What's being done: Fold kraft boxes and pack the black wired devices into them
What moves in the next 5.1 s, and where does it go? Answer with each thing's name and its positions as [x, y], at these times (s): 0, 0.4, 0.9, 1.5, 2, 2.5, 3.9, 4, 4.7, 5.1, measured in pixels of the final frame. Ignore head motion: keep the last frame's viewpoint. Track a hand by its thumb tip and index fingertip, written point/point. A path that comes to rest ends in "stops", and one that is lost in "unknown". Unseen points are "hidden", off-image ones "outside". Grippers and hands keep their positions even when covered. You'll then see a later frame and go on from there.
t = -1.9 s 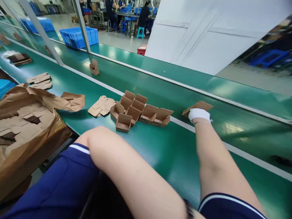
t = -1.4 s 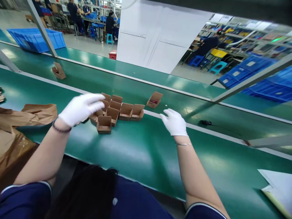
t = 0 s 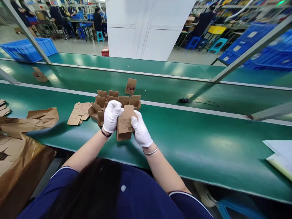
kraft cardboard box: [126, 122] [129, 118] [124, 113] [130, 121] [129, 117] [129, 117] [129, 117] [129, 117] [126, 121] [128, 117]
black wired device: [183, 100] [183, 100] [183, 100] [162, 95] [156, 94] [153, 116] [147, 131] [144, 126] [125, 118] hidden
left hand: [119, 103]/[118, 106] [130, 112]/[129, 113] [130, 123]/[112, 103] [130, 128]/[122, 111] [146, 124]/[142, 111] [148, 113]/[147, 112] [145, 135]/[146, 116] [143, 131]/[144, 117] [129, 128]/[117, 113] [126, 126]/[124, 115]
right hand: [133, 115]/[129, 110] [137, 115]/[134, 111] [144, 115]/[137, 110] [156, 99]/[154, 103] [154, 98]/[158, 96] [155, 128]/[152, 124] [142, 118]/[143, 115] [144, 119]/[143, 116] [126, 118]/[129, 117] [126, 123]/[126, 123]

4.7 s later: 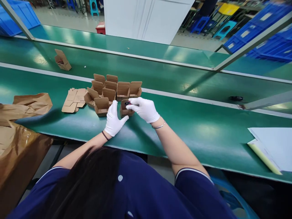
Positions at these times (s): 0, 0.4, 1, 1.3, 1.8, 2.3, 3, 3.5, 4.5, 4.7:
kraft cardboard box: [126, 108] [127, 104] [157, 91] [157, 72] [128, 56] stops
kraft cardboard box: hidden hidden hidden hidden [69, 93] [132, 114] [136, 104] [135, 103] [129, 105] [129, 105]
black wired device: [236, 99] [236, 99] [236, 99] [236, 99] [236, 99] [236, 99] [236, 99] [236, 99] [173, 85] [169, 81]
left hand: [128, 117]/[116, 100] [125, 114]/[123, 103] [140, 121]/[139, 108] [78, 79]/[69, 74] [68, 80]/[60, 80] [120, 94]/[124, 101] [138, 99]/[135, 103] [140, 111]/[129, 92] [131, 118]/[123, 103] [145, 116]/[145, 104]
right hand: [126, 105]/[129, 105] [125, 111]/[125, 111] [152, 100]/[151, 100] [152, 80]/[151, 80] [153, 77]/[153, 74] [145, 92]/[140, 95] [143, 102]/[140, 100] [148, 104]/[146, 96] [171, 87]/[175, 83] [164, 86]/[168, 83]

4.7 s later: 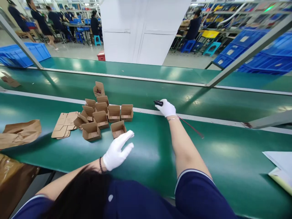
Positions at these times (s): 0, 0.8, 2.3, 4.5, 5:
kraft cardboard box: [118, 129] [118, 129] [115, 130] [110, 113] [110, 113]
kraft cardboard box: hidden hidden hidden [107, 146] [116, 136]
black wired device: [158, 103] [133, 150] [115, 131] hidden hidden
left hand: [131, 145]/[131, 131] [132, 152]/[135, 132] [119, 141]/[110, 122] unknown
right hand: [156, 106]/[160, 104] [139, 127]/[139, 126] [117, 131]/[118, 128] [123, 124]/[125, 122] [120, 131]/[123, 126]

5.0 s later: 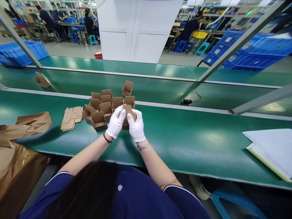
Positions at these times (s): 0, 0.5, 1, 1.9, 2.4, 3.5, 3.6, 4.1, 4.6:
black wired device: [187, 102] [187, 102] [187, 102] [159, 96] [135, 109] [119, 117] [123, 124] [120, 120] [119, 117]
left hand: [124, 108]/[125, 109] [126, 114]/[125, 115] [132, 123]/[122, 106] [142, 123]/[140, 113] [133, 109]/[133, 106] [123, 121]/[124, 113] [125, 126]/[129, 115] [127, 122]/[125, 113] [124, 129]/[117, 115]
right hand: [128, 114]/[129, 112] [133, 115]/[129, 115] [126, 123]/[126, 122] [155, 99]/[159, 97] [136, 122]/[133, 114] [129, 124]/[131, 126] [128, 121]/[130, 124] [126, 121]/[124, 116] [124, 119]/[124, 118]

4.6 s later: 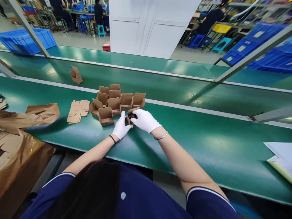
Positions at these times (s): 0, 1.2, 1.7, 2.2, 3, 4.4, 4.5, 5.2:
kraft cardboard box: [131, 115] [133, 113] [151, 112] [158, 84] [132, 77] stops
kraft cardboard box: hidden hidden hidden [81, 109] [142, 123] [142, 113] [141, 114] [138, 119]
black wired device: hidden [230, 107] [230, 107] [230, 107] [230, 107] [230, 107] [230, 107] [183, 100]
left hand: [131, 127]/[125, 112] [130, 125]/[130, 115] [122, 124]/[123, 114] [81, 101]/[73, 102] [129, 105]/[129, 105] [146, 124]/[129, 98] [144, 124]/[125, 100] [136, 128]/[131, 114]
right hand: [133, 117]/[132, 116] [131, 122]/[131, 120] [150, 118]/[149, 119] [157, 90]/[158, 88] [150, 107]/[148, 108] [161, 116]/[155, 105] [154, 114]/[139, 107] [165, 101]/[161, 102]

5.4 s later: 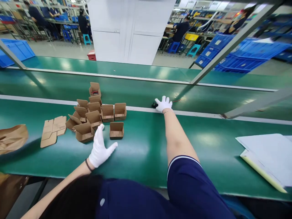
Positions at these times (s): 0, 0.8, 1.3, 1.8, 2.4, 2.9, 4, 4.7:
kraft cardboard box: [116, 131] [116, 131] [116, 131] [116, 131] [116, 131] [113, 130] [133, 92] [133, 92]
black wired device: [155, 105] [122, 136] [111, 136] [118, 148] [111, 137] hidden hidden hidden
black wired device: hidden hidden [220, 133] [220, 133] [220, 133] [220, 133] [220, 133] [231, 102]
left hand: [115, 141]/[100, 125] [127, 133]/[128, 124] [118, 132]/[119, 121] [124, 146]/[126, 129] [118, 137]/[115, 122] [116, 137]/[110, 119] unknown
right hand: [158, 105]/[157, 100] [136, 132]/[137, 130] [127, 136]/[126, 134] [126, 132]/[125, 133] [120, 130]/[120, 127] [116, 133]/[118, 133] [163, 90]/[162, 88] [165, 103]/[171, 101]

